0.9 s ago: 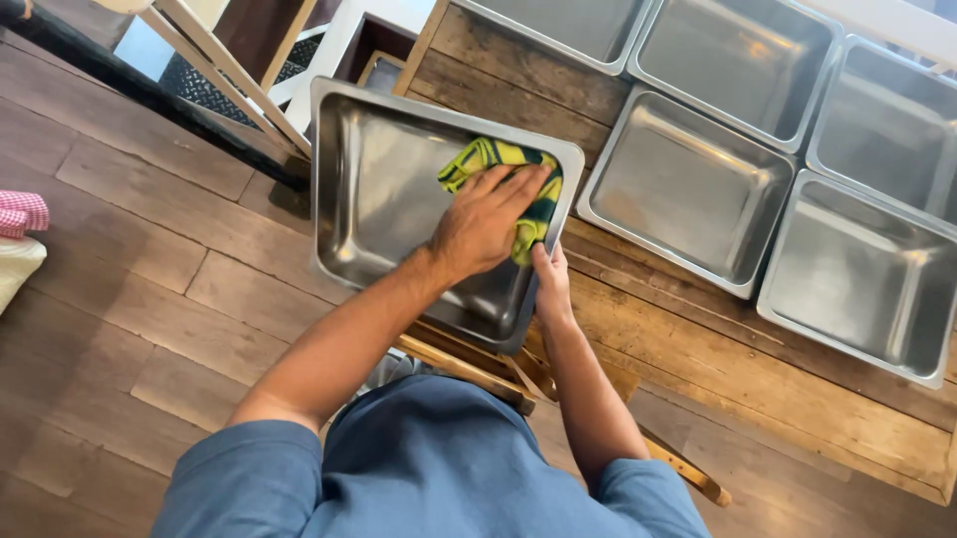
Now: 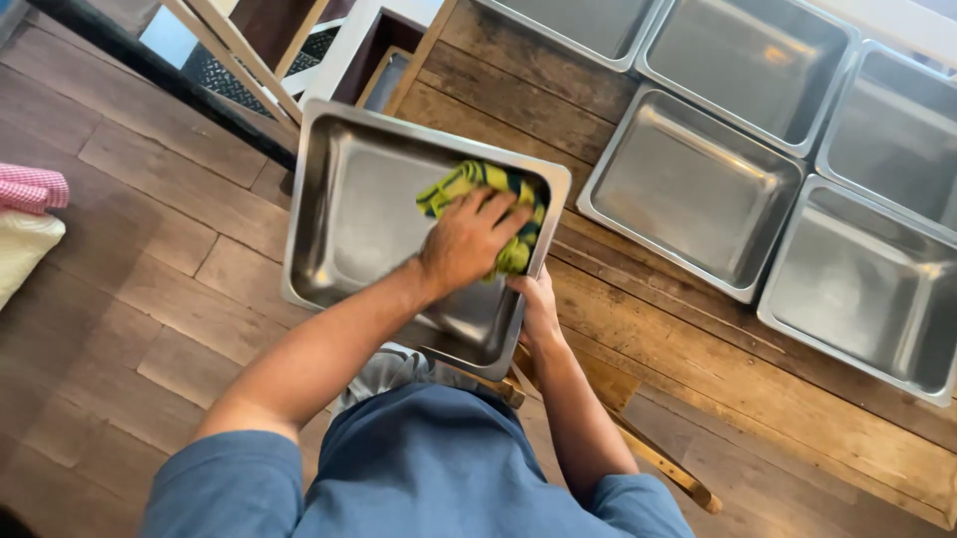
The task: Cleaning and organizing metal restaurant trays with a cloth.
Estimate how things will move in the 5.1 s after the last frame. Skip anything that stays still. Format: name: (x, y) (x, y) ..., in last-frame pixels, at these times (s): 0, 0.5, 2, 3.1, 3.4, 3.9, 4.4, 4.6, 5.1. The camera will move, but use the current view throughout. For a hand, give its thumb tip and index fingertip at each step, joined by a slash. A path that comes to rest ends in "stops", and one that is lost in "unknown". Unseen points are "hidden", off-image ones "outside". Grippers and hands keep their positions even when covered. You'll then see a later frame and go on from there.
stainless steel tray: (423, 236) (431, 233) (423, 206) (428, 181) (433, 185) stops
yellow-green striped cloth: (490, 206) (383, 139) (394, 199) (452, 160) (417, 147) (454, 242) (466, 172) (457, 158) (409, 163)
left hand: (508, 243)/(527, 213) (390, 146)/(389, 116) (425, 230)/(414, 183) (467, 195)/(471, 166) (432, 172)/(440, 137) (452, 286)/(476, 253) (471, 212)/(486, 189) (473, 206)/(475, 170) (432, 195)/(433, 154)
right hand: (513, 280)/(511, 251) (510, 296)/(512, 266) (486, 254)/(483, 249) (474, 248)/(490, 209) (479, 241)/(497, 213) (467, 225)/(500, 187) stops

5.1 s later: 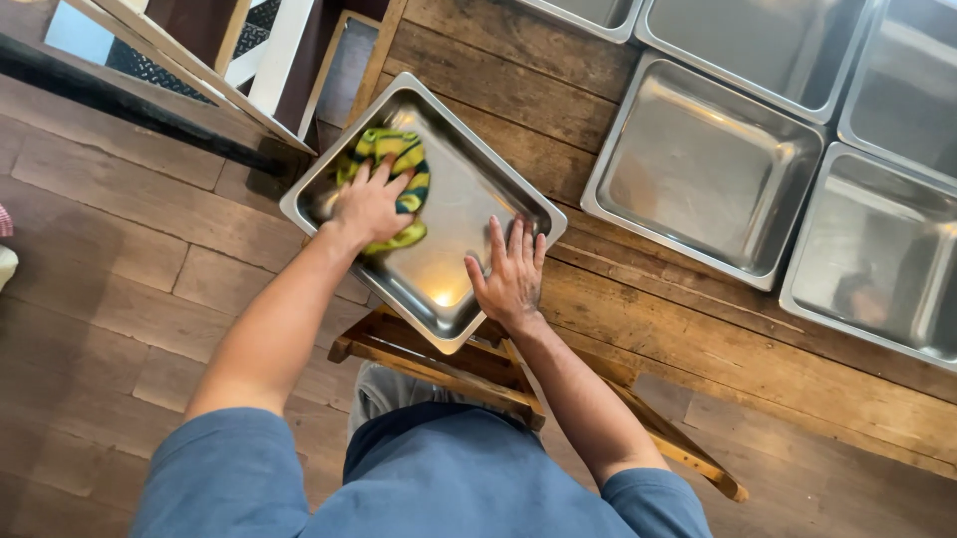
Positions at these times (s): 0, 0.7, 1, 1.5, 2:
stainless steel tray: (423, 211) (419, 205) (419, 206) (419, 211) (400, 228)
yellow-green striped cloth: (386, 182) (447, 186) (399, 169) (383, 202) (203, 240)
left hand: (416, 217)/(411, 168) (466, 235)/(463, 196) (436, 204)/(436, 162) (400, 244)/(409, 204) (201, 255)/(171, 233)
right hand: (467, 258)/(496, 216) (461, 263)/(489, 216) (464, 260)/(491, 216) (465, 264)/(489, 222) (479, 321)/(465, 304)

